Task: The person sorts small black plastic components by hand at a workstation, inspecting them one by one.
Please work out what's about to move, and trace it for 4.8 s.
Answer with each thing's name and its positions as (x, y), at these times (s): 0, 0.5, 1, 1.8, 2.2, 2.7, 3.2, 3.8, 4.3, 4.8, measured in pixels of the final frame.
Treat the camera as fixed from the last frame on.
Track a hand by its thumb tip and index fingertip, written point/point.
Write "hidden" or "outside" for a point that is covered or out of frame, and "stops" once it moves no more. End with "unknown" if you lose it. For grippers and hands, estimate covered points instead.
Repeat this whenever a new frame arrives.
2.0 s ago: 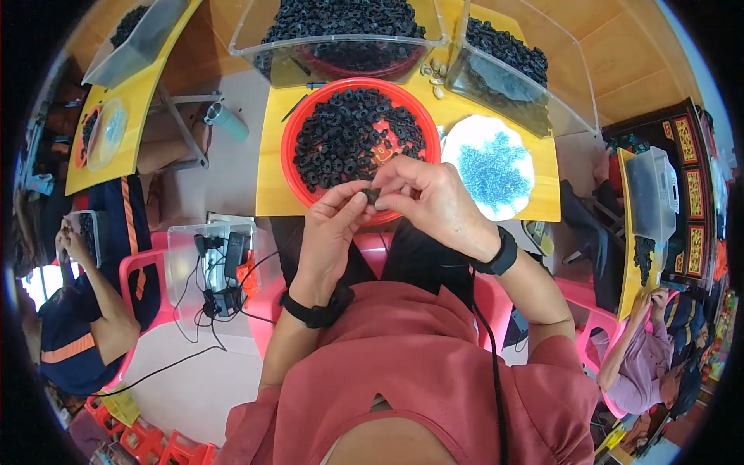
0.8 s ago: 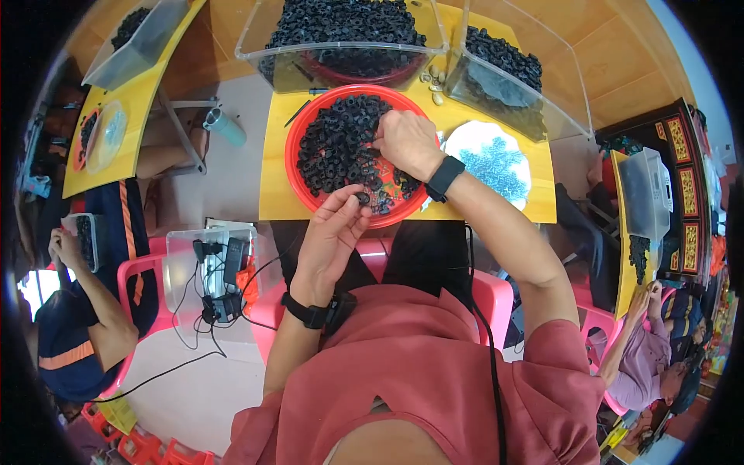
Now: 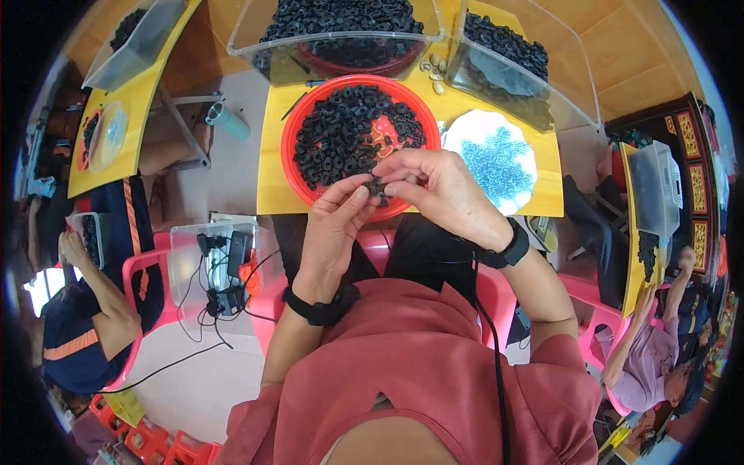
small black plastic ring: (373, 188) (381, 198) (384, 207) (396, 220) (388, 208) (382, 202) hidden hidden hidden hidden
left hand: (360, 190)/(366, 178) (372, 197)/(376, 187) (379, 209)/(382, 199) (387, 225)/(392, 214) (380, 210)/(383, 203) (373, 206)/(374, 199) (354, 189)/(352, 183) (351, 190)/(351, 182) (343, 185)/(347, 177) (333, 183)/(339, 174)
right hand: (392, 186)/(382, 175) (399, 197)/(391, 177) (399, 207)/(408, 185) (406, 224)/(402, 218) (402, 210)/(398, 212) (398, 204)/(394, 206) (450, 89)/(459, 82) (402, 129)/(408, 122) (383, 160)/(377, 153) (392, 162)/(394, 159)

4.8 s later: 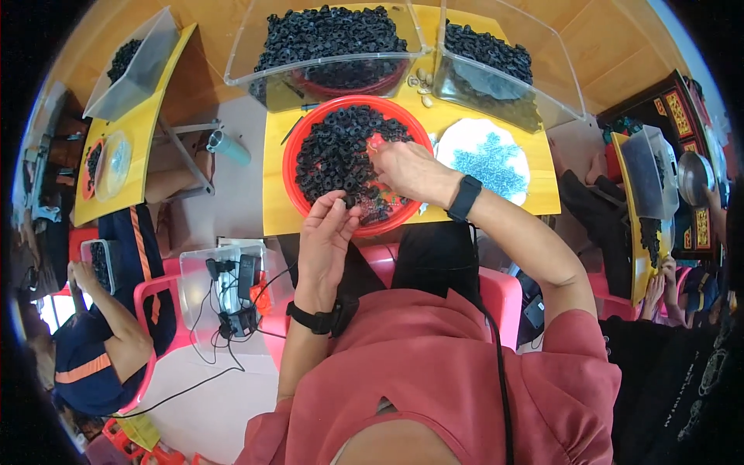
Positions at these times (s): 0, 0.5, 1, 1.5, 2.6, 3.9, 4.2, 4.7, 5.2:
small black plastic ring: (350, 202) (364, 198) (368, 201) (376, 213) (371, 208) (380, 207) (384, 212) (392, 220) (392, 229)
left hand: (333, 202)/(338, 193) (350, 198)/(355, 187) (365, 205)/(363, 189) (368, 219)/(368, 203) (364, 211)/(367, 199) (371, 207)/(374, 198) (378, 213)/(380, 205) (384, 223)/(386, 214) (388, 234)/(391, 224)
right hand: (388, 177)/(390, 174) (391, 195)/(387, 189) (394, 191)/(386, 174) (397, 207)/(383, 183) (386, 152)/(391, 147) (394, 204)/(382, 192) (398, 209)/(384, 191) (406, 216)/(397, 202) (400, 234)/(394, 224)

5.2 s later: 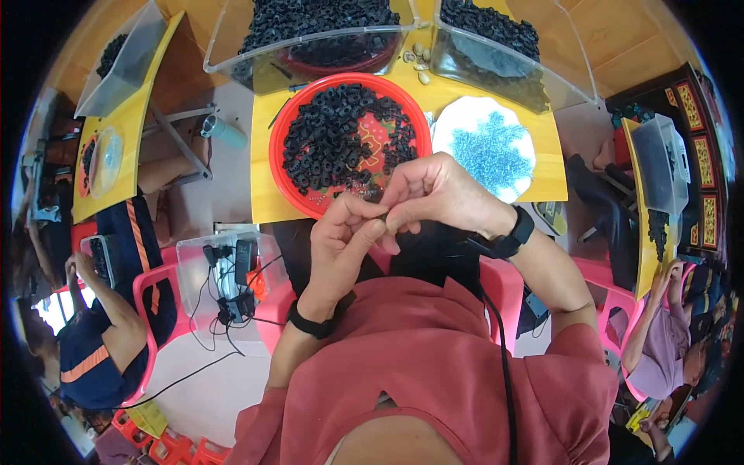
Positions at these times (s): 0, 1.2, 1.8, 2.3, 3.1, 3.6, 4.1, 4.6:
small black plastic ring: hidden hidden (345, 168) (348, 183) (355, 190) (359, 192) (378, 226) (358, 200)
left hand: (378, 223)/(381, 213) (347, 194)/(337, 178) (339, 182)/(339, 170) (341, 189)/(342, 173) (349, 194)/(352, 177) (353, 198)/(353, 181) (370, 227)/(372, 213) (349, 203)/(354, 188)
right hand: (391, 224)/(385, 213) (378, 96)/(377, 83) (366, 163)/(359, 153) (397, 186)/(398, 181) (388, 178)/(383, 176) (377, 184)/(366, 170) (387, 224)/(380, 203) (384, 111)/(382, 107)

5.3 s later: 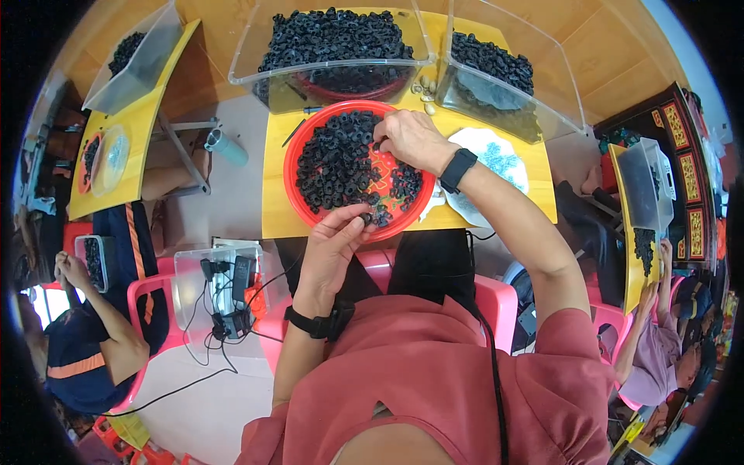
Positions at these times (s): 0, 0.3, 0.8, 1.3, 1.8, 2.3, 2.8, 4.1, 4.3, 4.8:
small black plastic ring: (366, 219) (365, 219) (368, 213) (379, 219) (379, 220) (382, 230) (394, 242) hidden hidden hidden
left hand: (357, 221)/(362, 207) (356, 220)/(361, 207) (362, 218)/(363, 203) (371, 222)/(372, 206) (373, 222)/(375, 213) (377, 232)/(378, 224) (383, 245)/(387, 235) (355, 217)/(350, 203) unknown
right hand: (386, 146)/(383, 138) (382, 151)/(381, 144) (390, 204)/(392, 202) (394, 219)/(388, 217) (394, 222)/(387, 216) (392, 229)/(400, 212) (405, 241)/(403, 218) (418, 107)/(421, 92) (374, 143)/(367, 128) (362, 186)/(357, 178)

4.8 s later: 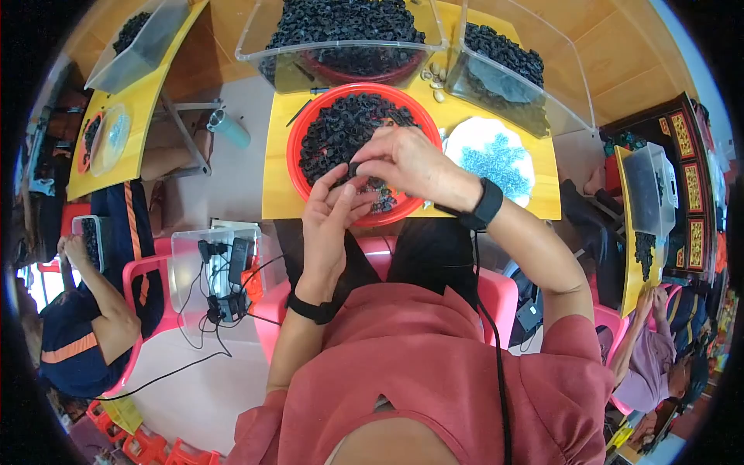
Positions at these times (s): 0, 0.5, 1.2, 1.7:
small black plastic ring: (353, 170) (337, 187) (339, 189) (342, 192)
left hand: (352, 187)/(349, 170) (331, 189)/(333, 176) (330, 193)/(333, 179) (333, 196)/(337, 179)
right hand: (368, 167)/(364, 159) (392, 172)/(388, 171) (389, 187)/(385, 181) (390, 184)/(392, 181)

